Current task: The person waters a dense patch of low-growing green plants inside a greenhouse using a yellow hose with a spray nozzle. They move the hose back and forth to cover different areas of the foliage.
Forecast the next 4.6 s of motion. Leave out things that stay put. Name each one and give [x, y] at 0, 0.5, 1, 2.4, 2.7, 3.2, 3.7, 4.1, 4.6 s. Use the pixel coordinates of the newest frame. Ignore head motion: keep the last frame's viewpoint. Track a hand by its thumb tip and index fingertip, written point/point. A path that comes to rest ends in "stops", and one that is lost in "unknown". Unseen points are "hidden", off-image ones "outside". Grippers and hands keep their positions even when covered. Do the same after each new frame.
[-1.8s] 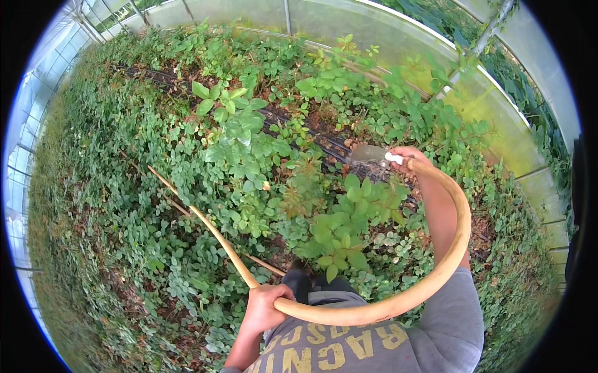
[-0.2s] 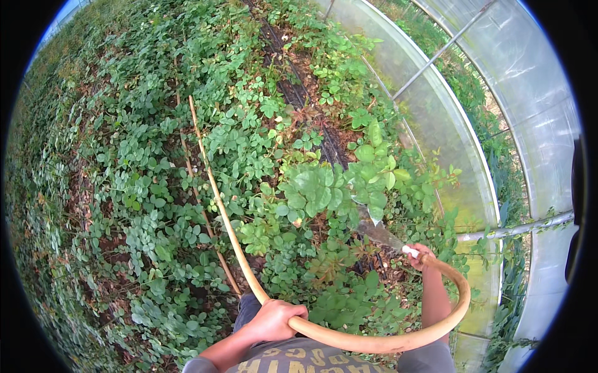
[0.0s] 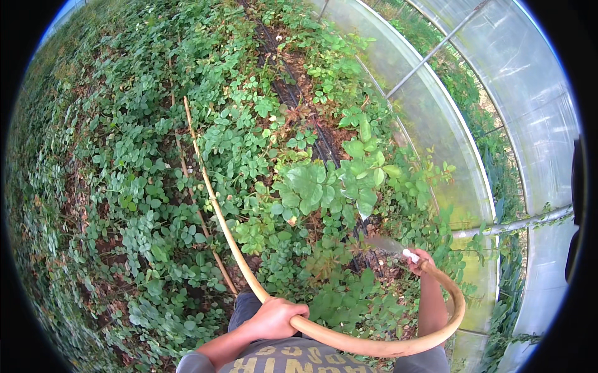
yellow hose with white spray nozzle: [391, 349] [373, 359] outside outside outside outside outside outside outside
left hand: [296, 323]/[301, 319] [291, 325]/[294, 321] [304, 332]/[308, 329] outside [320, 369]/[320, 369] [320, 366]/[322, 363] [317, 365]/[320, 362] [329, 368]/[334, 366] outside
right hand: [415, 248]/[406, 250] [413, 233]/[407, 231] [416, 292]/[412, 288] [412, 303]/[409, 297] [411, 267]/[406, 262] [415, 270]/[408, 269] [410, 282]/[406, 280] [407, 329]/[408, 322] [415, 258]/[409, 257]

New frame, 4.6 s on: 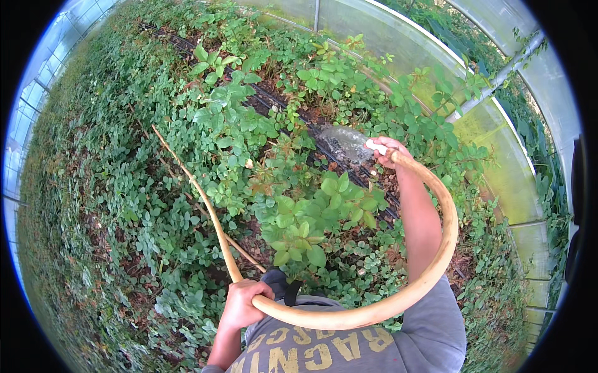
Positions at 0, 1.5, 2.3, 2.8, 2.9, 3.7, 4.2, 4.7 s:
yellow hose with white spray nozzle: [378, 312] [394, 350] [387, 333] [377, 329] [372, 324] [390, 335] [427, 367] [426, 353]
left hand: [271, 300]/[267, 297] [311, 337]/[310, 339] [279, 309]/[275, 305] [266, 291]/[264, 285] [264, 289]/[261, 284] [309, 313]/[309, 311] [393, 354]/[395, 354] [391, 355]/[391, 358]
right hand: [376, 139]/[370, 142] [447, 244]/[444, 242] [398, 147]/[392, 149] [380, 135]/[375, 137] [373, 133]/[367, 135] [443, 225]/[439, 219] [471, 275]/[469, 272] [463, 257]/[457, 257]

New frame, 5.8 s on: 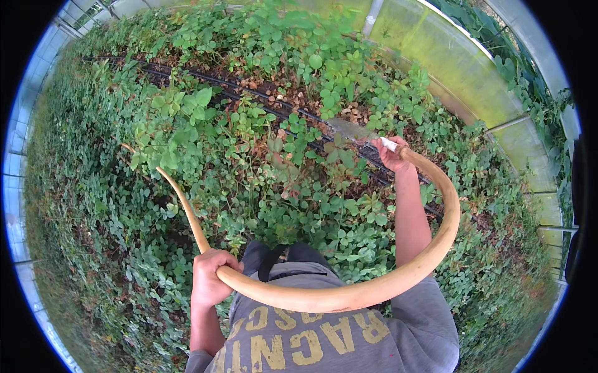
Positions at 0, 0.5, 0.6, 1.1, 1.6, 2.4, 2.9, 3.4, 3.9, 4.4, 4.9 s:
yellow hose with white spray nozzle: [364, 295] [372, 298] [368, 297] [321, 248] [289, 244] [301, 285] [326, 296] [407, 336] [411, 311] [427, 304] [421, 309]
left hand: [242, 266]/[234, 267] [238, 275]/[233, 273] [231, 277]/[225, 275] [201, 264]/[191, 267] [183, 258]/[174, 256] [186, 257]/[180, 252] [222, 275]/[214, 272] [323, 331]/[324, 331] [317, 331]/[313, 334] [318, 335]/[316, 336] [293, 327]/[289, 327]
right hand: [396, 141]/[384, 142] [392, 128]/[381, 132] [379, 118]/[369, 124] [323, 95]/[322, 104] [267, 67]/[266, 79] [396, 136]/[393, 141] [399, 150]/[396, 144] [433, 173]/[428, 170] [405, 148]/[397, 152] [392, 121]/[379, 126] [364, 95]/[356, 102]

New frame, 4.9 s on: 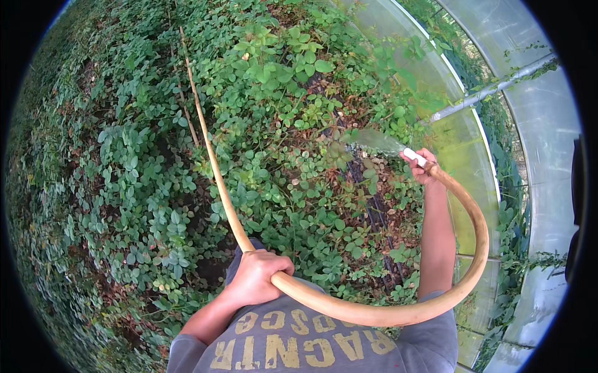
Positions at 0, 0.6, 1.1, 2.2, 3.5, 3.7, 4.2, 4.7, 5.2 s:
yellow hose with white spray nozzle: [392, 316] [378, 336] [389, 321] [398, 306] [360, 307] [356, 331] [359, 334] [375, 362] [381, 365]
left hand: [285, 279]/[286, 275] [270, 259]/[271, 251] [265, 252]/[264, 244] [259, 240]/[260, 232] [269, 242]/[270, 234] [273, 249]/[276, 242] [298, 290]/[302, 288] [359, 354]/[365, 353] [355, 363]/[361, 361]
right hand: [418, 151]/[407, 152] [427, 186]/[414, 185] [416, 160]/[402, 162] [414, 150]/[400, 155] [438, 226]/[430, 227] [432, 214]/[423, 212] [422, 225]/[415, 225] [431, 295]/[427, 292] [430, 277]/[425, 275]

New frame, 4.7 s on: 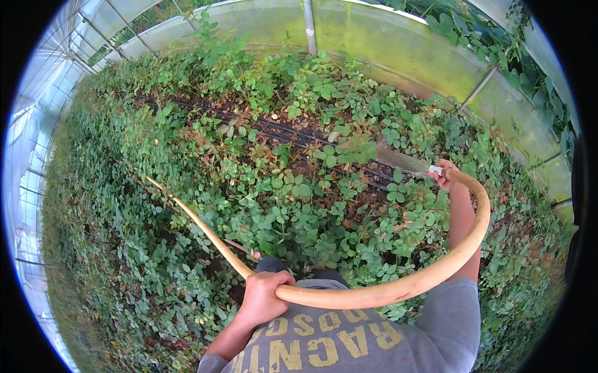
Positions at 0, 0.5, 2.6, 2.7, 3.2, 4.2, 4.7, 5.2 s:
yellow hose with white spray nozzle: [392, 292] [398, 294] [340, 297] [332, 299] [278, 255] [281, 264] [315, 259] [342, 282]
left hand: [288, 290]/[288, 286] [290, 304]/[291, 298] [235, 297]/[233, 290] [231, 293]/[228, 288] [206, 275]/[203, 269] [203, 280]/[200, 275] [230, 304]/[225, 301] [263, 334]/[259, 334]
right hand: [434, 165]/[430, 166] [404, 150]/[400, 153] [385, 173]/[376, 173] [393, 176]/[382, 177] [375, 183]/[373, 180] [394, 188]/[384, 186] [395, 196]/[392, 195] [402, 185]/[402, 191]

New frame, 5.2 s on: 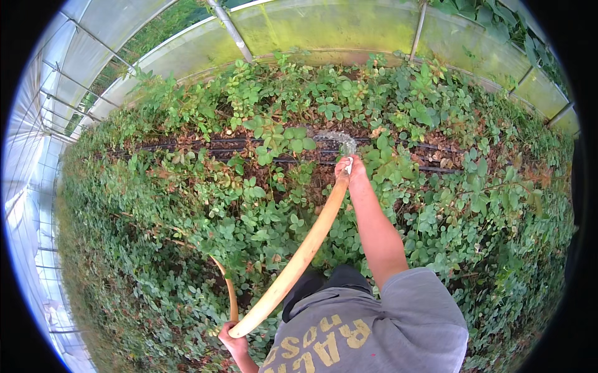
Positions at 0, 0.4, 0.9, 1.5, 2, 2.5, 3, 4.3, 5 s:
yellow hose with white spray nozzle: [299, 263] [291, 266] [297, 263] [402, 305] [462, 281] [464, 263] [460, 259] [475, 241] [467, 238]
left hand: [241, 325]/[237, 325] [240, 326]/[236, 325] [238, 321]/[234, 320] [303, 320]/[302, 319] [415, 319]/[418, 317] [418, 313]/[420, 310] [411, 312]/[412, 310] [388, 299]/[385, 293] [382, 292]/[379, 283]
right hand: [347, 153]/[346, 159] [343, 157]/[342, 164] [352, 150]/[351, 154] [462, 154]/[456, 160] [436, 153]/[430, 159] [449, 146]/[446, 150] [450, 148]/[449, 141] [389, 121]/[389, 130] [403, 126]/[402, 134]

